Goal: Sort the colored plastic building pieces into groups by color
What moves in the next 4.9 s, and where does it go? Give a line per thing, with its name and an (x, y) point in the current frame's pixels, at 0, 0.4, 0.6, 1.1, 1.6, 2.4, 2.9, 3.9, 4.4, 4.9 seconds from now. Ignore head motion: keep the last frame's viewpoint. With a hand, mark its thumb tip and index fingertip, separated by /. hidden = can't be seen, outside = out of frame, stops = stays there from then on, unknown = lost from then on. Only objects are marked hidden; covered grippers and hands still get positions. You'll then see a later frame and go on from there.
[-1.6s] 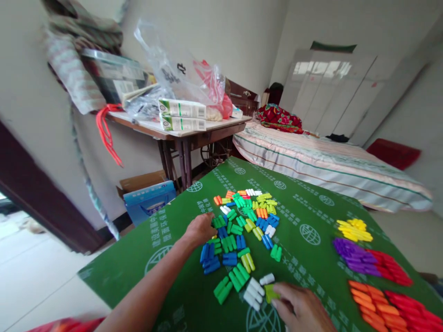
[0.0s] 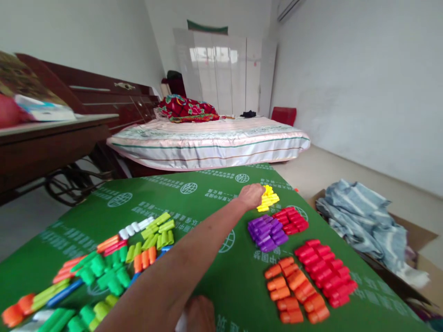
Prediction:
yellow building piece: (264, 191) (266, 192) (260, 202) stops
left hand: (258, 197)/(262, 197) (262, 194)/(264, 195) (246, 202)/(246, 202) outside outside outside outside outside outside outside

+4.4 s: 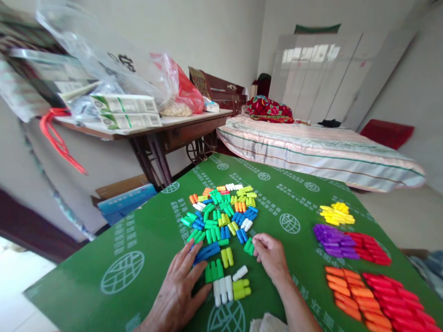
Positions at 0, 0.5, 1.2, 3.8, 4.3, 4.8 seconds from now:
green three-prong building piece: (214, 270) (214, 270) (208, 275) (294, 199) (307, 193) (307, 194)
left hand: (204, 282)/(206, 267) (204, 285)/(210, 267) (204, 288)/(206, 270) (291, 204)/(289, 200) (302, 197)/(302, 195) (299, 194)/(297, 192)

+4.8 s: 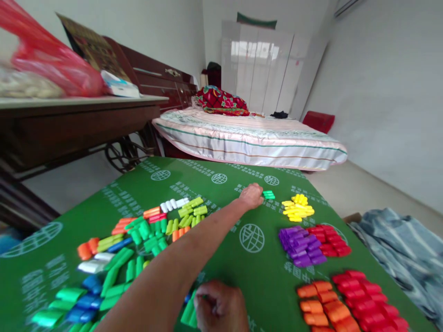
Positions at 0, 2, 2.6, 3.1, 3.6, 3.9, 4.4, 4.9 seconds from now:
green three-prong building piece: (140, 232) hidden (150, 231) (227, 221) (245, 209) (247, 205) (260, 195) (261, 195)
left hand: (261, 199)/(260, 196) (126, 248)/(149, 238) (146, 245)/(154, 235) (223, 220)/(228, 217) (244, 207)/(244, 205) (243, 211)/(246, 207) (259, 199)/(258, 197) (258, 198)/(259, 197)

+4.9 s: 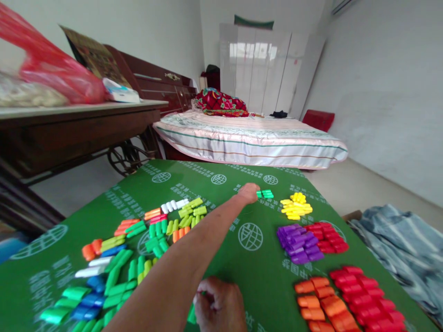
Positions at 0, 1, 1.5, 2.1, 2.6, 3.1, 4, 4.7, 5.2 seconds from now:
green three-prong building piece: (65, 305) (65, 305) (65, 305) (65, 305) (60, 327) outside (92, 277) (274, 205) (274, 203)
right hand: (200, 298)/(191, 303) (200, 296)/(190, 307) (199, 297)/(191, 311) (200, 308)/(196, 314) (199, 310)/(197, 315) (200, 309)/(197, 312) (199, 299)/(191, 309) (201, 299)/(188, 301) (201, 296)/(189, 301)

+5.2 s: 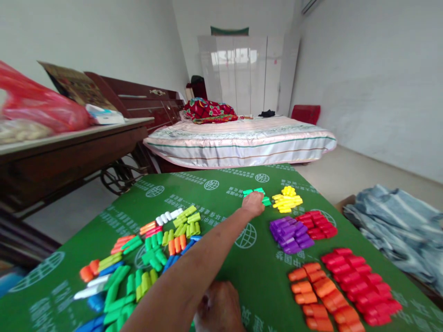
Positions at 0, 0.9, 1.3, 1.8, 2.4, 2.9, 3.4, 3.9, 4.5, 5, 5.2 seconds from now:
green three-prong building piece: outside outside outside outside outside (135, 296) (243, 212) (249, 207) (252, 202) stops
left hand: (261, 206)/(262, 204) (260, 203)/(259, 200) (226, 215)/(228, 211) outside outside/(140, 315) (123, 310)/(123, 319) (234, 214)/(240, 213) (242, 213)/(243, 204) (250, 208)/(249, 205) stops
right hand: (200, 301)/(189, 308) (200, 301)/(189, 309) (199, 299)/(189, 308) (200, 305)/(194, 315) (199, 306)/(196, 318) (198, 305)/(193, 318) (199, 303)/(190, 313) stops

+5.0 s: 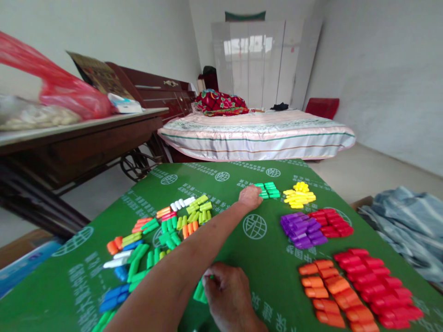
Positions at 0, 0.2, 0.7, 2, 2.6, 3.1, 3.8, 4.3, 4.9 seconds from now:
green three-prong building piece: outside outside outside outside outside (184, 260) (243, 232) (265, 181) (272, 179)
left hand: (260, 199)/(260, 197) (260, 199)/(260, 197) (248, 202)/(247, 200) unknown
right hand: (211, 281)/(201, 289) (211, 280)/(201, 289) (211, 281)/(202, 291) (211, 290)/(209, 296) (211, 290)/(209, 295) (210, 285)/(205, 293) (210, 279)/(201, 285) (207, 280)/(199, 283) (205, 281)/(199, 280)

